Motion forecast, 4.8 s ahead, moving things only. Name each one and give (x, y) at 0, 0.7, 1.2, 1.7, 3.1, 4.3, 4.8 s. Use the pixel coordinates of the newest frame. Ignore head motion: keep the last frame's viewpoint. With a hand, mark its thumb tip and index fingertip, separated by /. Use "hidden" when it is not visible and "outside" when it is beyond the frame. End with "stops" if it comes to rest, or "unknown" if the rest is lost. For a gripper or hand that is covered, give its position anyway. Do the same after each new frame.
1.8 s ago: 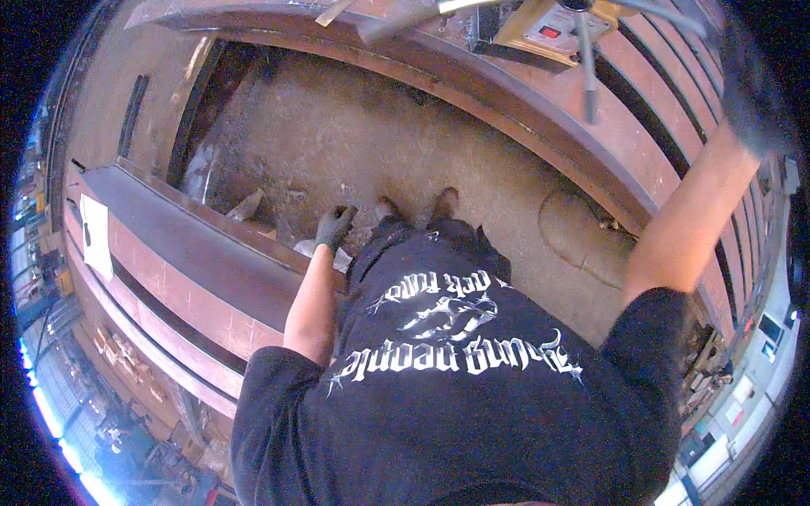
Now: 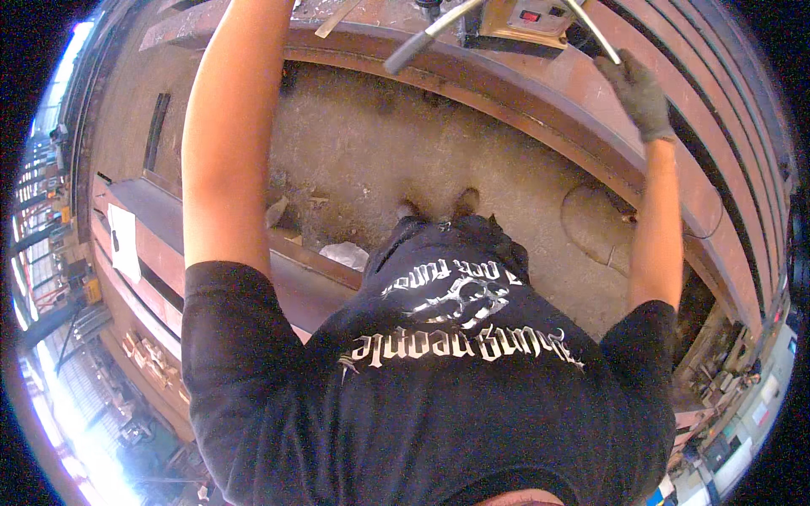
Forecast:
yellow magnetic drill with feed handles: (525, 15) (531, 15) (532, 16) (528, 14) hidden (431, 7) (520, 9)
right hand: (589, 60)/(602, 53) (630, 52)/(645, 46) (629, 52)/(645, 45) (622, 49)/(639, 47) unknown

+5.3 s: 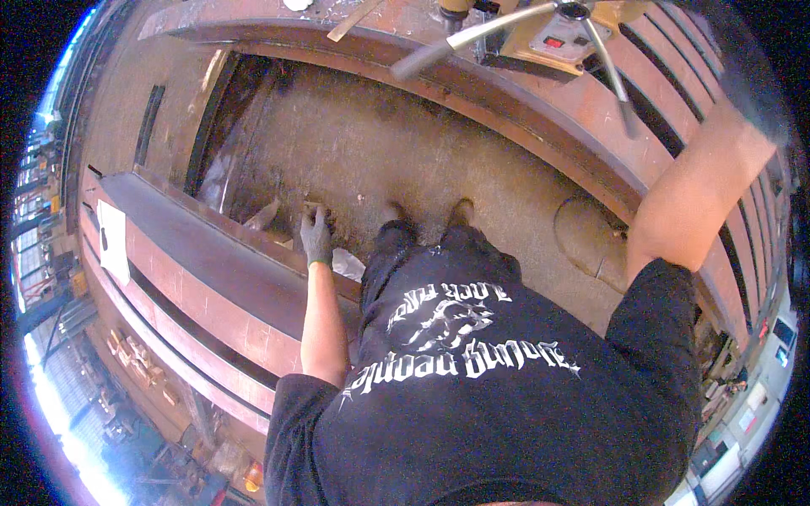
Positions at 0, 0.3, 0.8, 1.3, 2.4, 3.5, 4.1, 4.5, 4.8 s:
yellow magnetic drill with feed handles: (551, 28) outside outside outside (480, 6) outside outside outside outside
plastic bottle of white coolant: (297, 4) (297, 4) (282, 3) outside (447, 156) (466, 162) (464, 163) (470, 164) (474, 169)
left hand: (321, 206)/(316, 204) (311, 125)/(297, 118) outside outside (464, 125)/(467, 141) (481, 135)/(487, 134) (469, 134)/(481, 139) (474, 135)/(489, 144) (477, 137)/(493, 150)
right hand: outside outside (373, 2)/outside outside (273, 1)/outside (323, 6)/outside (356, 11)/outside (346, 13)/outside (335, 14)/outside

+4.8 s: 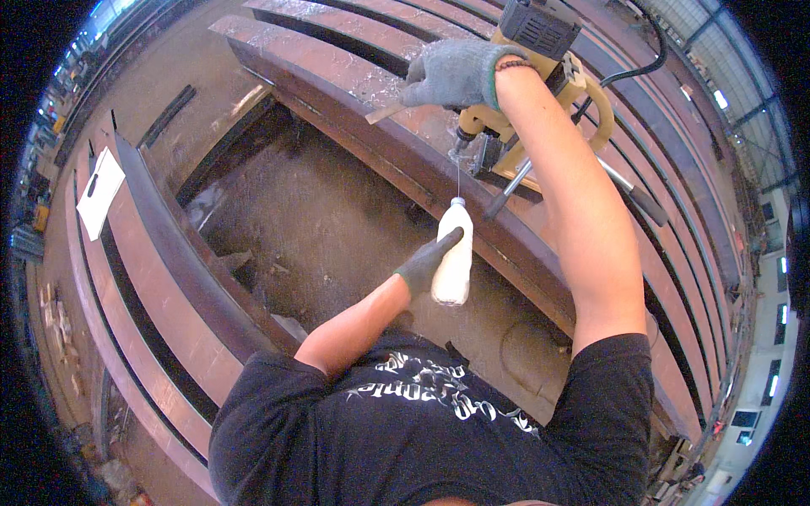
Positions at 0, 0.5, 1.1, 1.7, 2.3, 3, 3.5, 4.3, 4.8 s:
right hand: (408, 100)/(420, 86) (403, 100)/(417, 90) (391, 93)/(417, 89) (391, 90)/(420, 95) (388, 91)/(422, 98) (392, 92)/(418, 102) stops

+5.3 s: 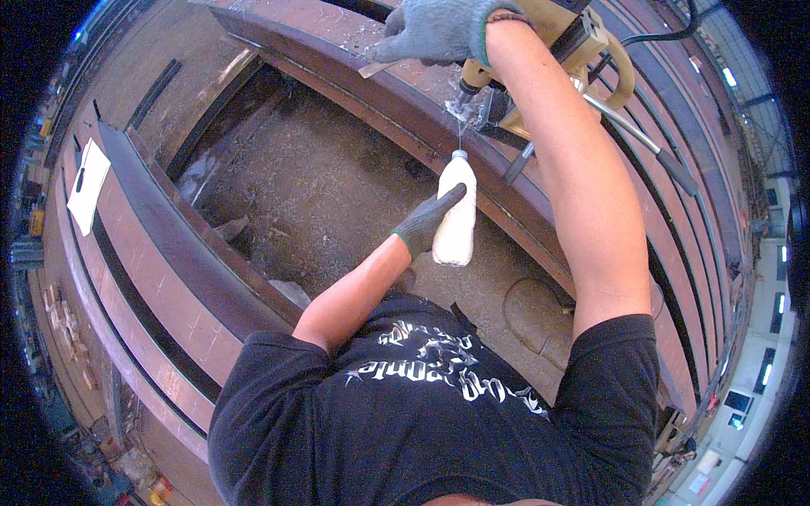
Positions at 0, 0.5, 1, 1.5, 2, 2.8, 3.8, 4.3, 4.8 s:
yellow magnetic drill with feed handles: (554, 53) (556, 54) (549, 48) (542, 40) (549, 41) (552, 47) (552, 51) stops
right hand: (389, 45)/(421, 56) (382, 48)/(408, 53) (390, 61)/(407, 47) (388, 61)/(403, 46) (384, 60)/(405, 45) (376, 60)/(396, 45) (373, 63)/(393, 46) (373, 61)/(397, 51) (370, 64)/(394, 53)

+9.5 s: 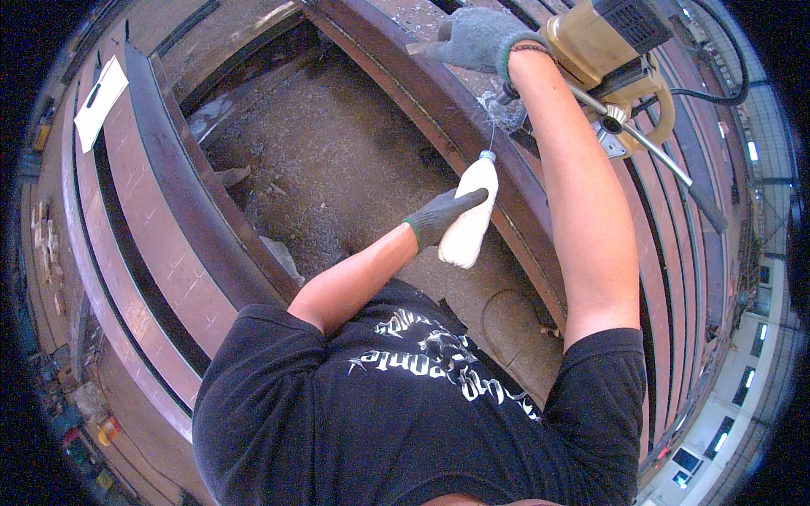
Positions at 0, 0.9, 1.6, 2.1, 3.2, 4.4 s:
right hand: (428, 40)/(455, 43) (429, 48)/(455, 44) (430, 54)/(451, 45) stops

